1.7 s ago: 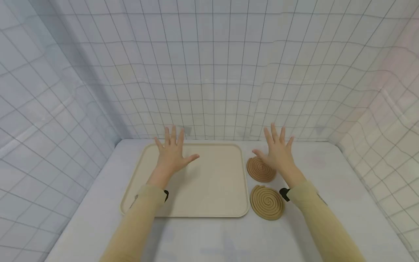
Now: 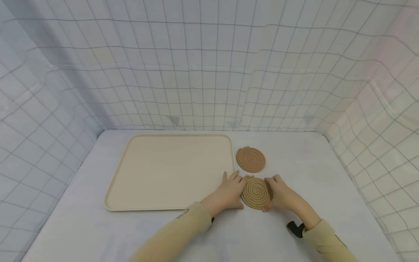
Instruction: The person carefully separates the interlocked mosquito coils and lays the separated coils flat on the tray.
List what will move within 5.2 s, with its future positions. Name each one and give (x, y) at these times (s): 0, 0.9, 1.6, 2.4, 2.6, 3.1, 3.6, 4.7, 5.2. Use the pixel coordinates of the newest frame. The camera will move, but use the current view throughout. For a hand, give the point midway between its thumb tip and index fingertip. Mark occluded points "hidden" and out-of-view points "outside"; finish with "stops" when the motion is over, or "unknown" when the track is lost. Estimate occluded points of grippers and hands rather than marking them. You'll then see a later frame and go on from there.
tan spiral mosquito coil: (255, 193) (255, 190) (245, 193) (238, 184) (236, 177) (227, 168) (220, 167) (213, 166) (213, 171)
smaller tan spiral mosquito coil: (255, 193) (255, 190) (245, 193) (238, 184) (236, 177) (227, 168) (220, 167) (213, 166) (212, 171)
left hand: (239, 192) (240, 184) (237, 174) (227, 168) (225, 169) (219, 161) (213, 161) (205, 162) (205, 167)
right hand: (256, 194) (261, 188) (245, 178) (235, 175) (234, 171) (229, 168) (223, 167) (220, 166) (222, 171)

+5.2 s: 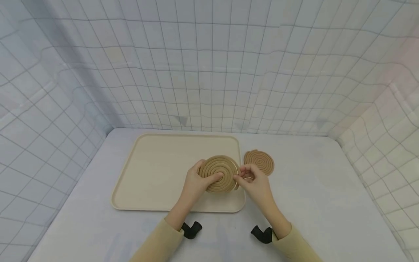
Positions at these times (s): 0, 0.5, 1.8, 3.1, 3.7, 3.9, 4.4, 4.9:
tan spiral mosquito coil: (220, 174) (220, 175) (220, 187) (219, 193) (219, 193) (221, 196) (218, 189) (220, 196)
smaller tan spiral mosquito coil: (219, 174) (220, 175) (218, 187) (218, 193) (217, 194) (219, 196) (215, 189) (218, 196)
left hand: (213, 170) (213, 170) (214, 182) (212, 190) (214, 188) (216, 191) (207, 181) (213, 189)
right hand: (229, 174) (231, 178) (225, 185) (224, 186) (220, 185) (218, 188) (221, 182) (217, 187)

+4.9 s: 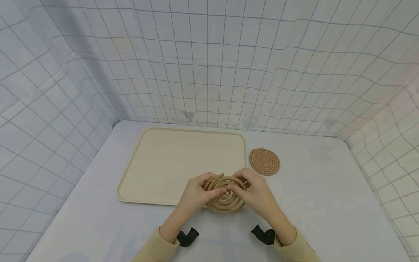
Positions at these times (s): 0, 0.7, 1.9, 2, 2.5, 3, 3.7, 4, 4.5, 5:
tan spiral mosquito coil: (226, 194) (224, 187) (221, 205) (221, 203) (217, 196) (218, 194) (221, 185) (223, 179) (224, 177) (228, 179)
smaller tan spiral mosquito coil: (223, 194) (220, 187) (218, 205) (218, 203) (215, 196) (214, 194) (217, 185) (217, 180) (213, 177) (202, 179)
left hand: (218, 186) (214, 182) (217, 190) (215, 188) (209, 180) (204, 179) (200, 176) (200, 174) (195, 174) (185, 172)
right hand: (223, 184) (224, 182) (212, 195) (213, 192) (219, 188) (219, 185) (223, 179) (226, 173) stops

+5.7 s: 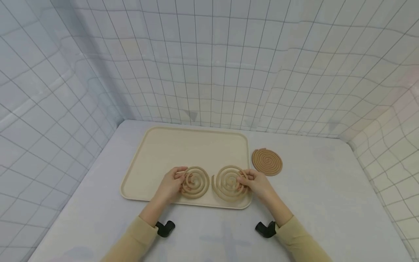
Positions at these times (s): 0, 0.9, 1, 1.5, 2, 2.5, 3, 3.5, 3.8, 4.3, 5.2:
tan spiral mosquito coil: (230, 183) (230, 186) (230, 186) (231, 186) (231, 186) (232, 186) (228, 193) stops
reddish-brown double mosquito coil: (267, 162) (267, 162) (267, 162) (267, 162) (267, 162) (267, 162) (267, 162) (266, 164) (267, 164) (268, 165) (242, 155)
left hand: (179, 172) (175, 179) (174, 178) (178, 177) (184, 185) (184, 181) (201, 160) (240, 160) (249, 161) (257, 161) (230, 145)
right hand: (231, 176) (230, 175) (230, 175) (231, 175) (225, 185) (226, 183) (238, 164) (260, 150) (266, 151) (267, 153) (249, 158)

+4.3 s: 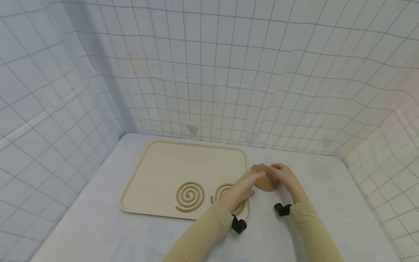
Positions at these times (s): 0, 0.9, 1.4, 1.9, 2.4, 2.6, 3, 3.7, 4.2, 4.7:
reddish-brown double mosquito coil: (266, 178) (241, 167) (235, 168) (232, 165) (233, 173) (231, 172) (228, 171) (230, 181) stops
left hand: (256, 174) (230, 157) (221, 156) (220, 156) (224, 163) (221, 163) (220, 166) (224, 177) (222, 177) (220, 177)
right hand: (265, 166) (249, 171) (242, 174) (235, 180) (239, 163) (237, 165) (234, 173) (236, 178) (231, 179) (232, 178)

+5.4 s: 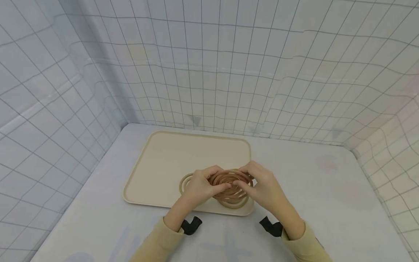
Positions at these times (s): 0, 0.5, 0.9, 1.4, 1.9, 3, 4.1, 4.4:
reddish-brown double mosquito coil: (231, 184) (227, 172) (226, 173) (228, 191) (225, 201) (227, 206) (225, 209) (222, 199)
left hand: (223, 181) (215, 170) (215, 173) (214, 180) (218, 188) (216, 190) (218, 198) (213, 190)
right hand: (229, 180) (230, 175) (230, 177) (229, 187) (224, 195) (221, 192) (219, 194) (224, 189)

